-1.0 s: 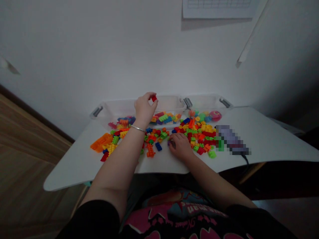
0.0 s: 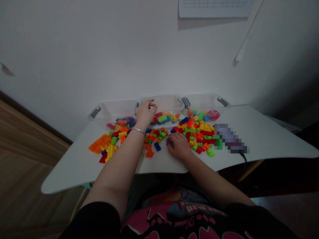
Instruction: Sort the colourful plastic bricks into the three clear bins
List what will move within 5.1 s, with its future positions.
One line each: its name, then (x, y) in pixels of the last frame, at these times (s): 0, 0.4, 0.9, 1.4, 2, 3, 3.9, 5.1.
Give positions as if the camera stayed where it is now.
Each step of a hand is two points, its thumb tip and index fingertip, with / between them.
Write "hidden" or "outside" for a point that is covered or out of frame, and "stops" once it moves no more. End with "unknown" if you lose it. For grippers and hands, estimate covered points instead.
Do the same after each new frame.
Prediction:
small purple piece: hidden hidden hidden hidden (160, 133) (149, 108) hidden hidden
left hand: (155, 107)/(153, 100) (166, 130)/(166, 119) (164, 147)/(166, 140) (165, 146)/(165, 143) (161, 135)/(162, 129) (150, 108)/(150, 105) (165, 145)/(165, 135) (163, 151)/(162, 145)
right hand: (169, 143)/(168, 140) (170, 143)/(168, 139) (170, 142)/(169, 139) (170, 143)/(167, 141) (170, 143)/(167, 140) (170, 143)/(167, 140) (170, 144)/(168, 140) (176, 119)/(177, 115)

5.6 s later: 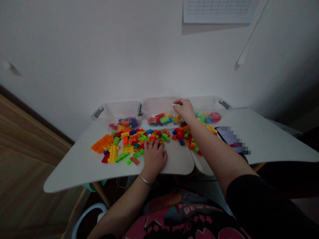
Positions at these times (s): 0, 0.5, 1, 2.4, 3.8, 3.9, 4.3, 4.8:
right hand: (174, 105)/(174, 104) (175, 107)/(174, 102) (169, 142)/(166, 137) (169, 145)/(167, 141) (172, 108)/(172, 104) (172, 109)/(172, 104) (167, 137)/(163, 131) (169, 142)/(165, 137)

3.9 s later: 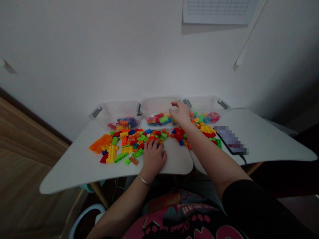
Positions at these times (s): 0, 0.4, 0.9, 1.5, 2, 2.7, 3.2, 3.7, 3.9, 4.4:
lime green brick: hidden hidden hidden (168, 138) (179, 116) (175, 104) (173, 116) stops
right hand: (171, 109)/(171, 104) (167, 137)/(162, 131) (168, 142)/(164, 137) (168, 141)/(167, 136) (178, 118)/(181, 114) (174, 106)/(174, 101) (181, 109)/(186, 99) (178, 137)/(179, 129) (173, 140)/(174, 131) (167, 140)/(164, 132)

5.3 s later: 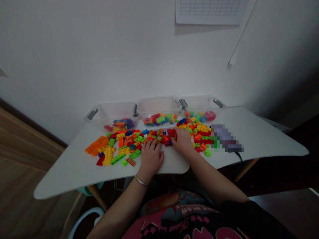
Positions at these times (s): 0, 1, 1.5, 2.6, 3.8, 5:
green, yellow and orange brick cluster: hidden hidden hidden (184, 130) (165, 143) (116, 104)
left hand: (161, 152)/(162, 144) (162, 151)/(162, 144) (161, 152)/(162, 144) (161, 152)/(163, 146) (163, 151)/(161, 141) (124, 109)/(117, 106)
right hand: (172, 137)/(173, 129) (176, 135)/(170, 130) (176, 131)/(173, 127) (188, 133)/(187, 127) (163, 144)/(164, 140) (163, 145)/(159, 145)

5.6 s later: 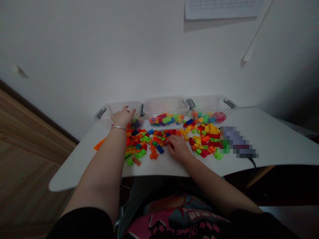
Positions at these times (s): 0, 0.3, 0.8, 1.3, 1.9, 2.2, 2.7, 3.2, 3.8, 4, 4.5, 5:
long orange brick: (154, 152) (154, 152) hidden hidden (154, 149) (152, 142) (128, 112) (125, 106) (127, 119) (127, 124) stops
left hand: (135, 110)/(129, 109) (129, 110)/(124, 103) (158, 152)/(158, 143) (158, 152)/(152, 145) (156, 152)/(153, 144) (156, 146)/(147, 133) (132, 119)/(121, 112) (129, 111)/(123, 103) (129, 111)/(129, 110) (120, 110)/(122, 107) (127, 145)/(121, 139) (130, 143)/(121, 139)
right hand: (170, 145)/(166, 145) (169, 146)/(164, 143) (163, 153)/(159, 147) (166, 150)/(161, 145) stops

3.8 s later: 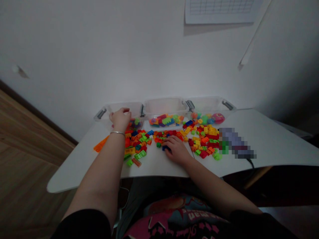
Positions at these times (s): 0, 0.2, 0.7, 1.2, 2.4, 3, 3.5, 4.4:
large yellow brick: (115, 155) (115, 155) (115, 155) (115, 155) (115, 155) (115, 155) (115, 155) (147, 147)
large orange plate piece: (100, 145) (100, 145) (100, 145) (106, 145) (116, 145) (121, 143) (124, 142) (127, 142)
left hand: (129, 112)/(129, 110) (120, 111)/(122, 107) (127, 145)/(120, 140) (130, 144)/(120, 140) (144, 143)/(139, 133) (133, 142)/(125, 135) (137, 146)/(130, 139) (145, 151)/(139, 141)
right hand: (166, 149)/(162, 146) (166, 149)/(161, 147) (166, 149)/(161, 147) (166, 149)/(161, 147) (145, 169)/(145, 147) (153, 156)/(149, 144) (152, 159)/(148, 149) (154, 154)/(154, 145)

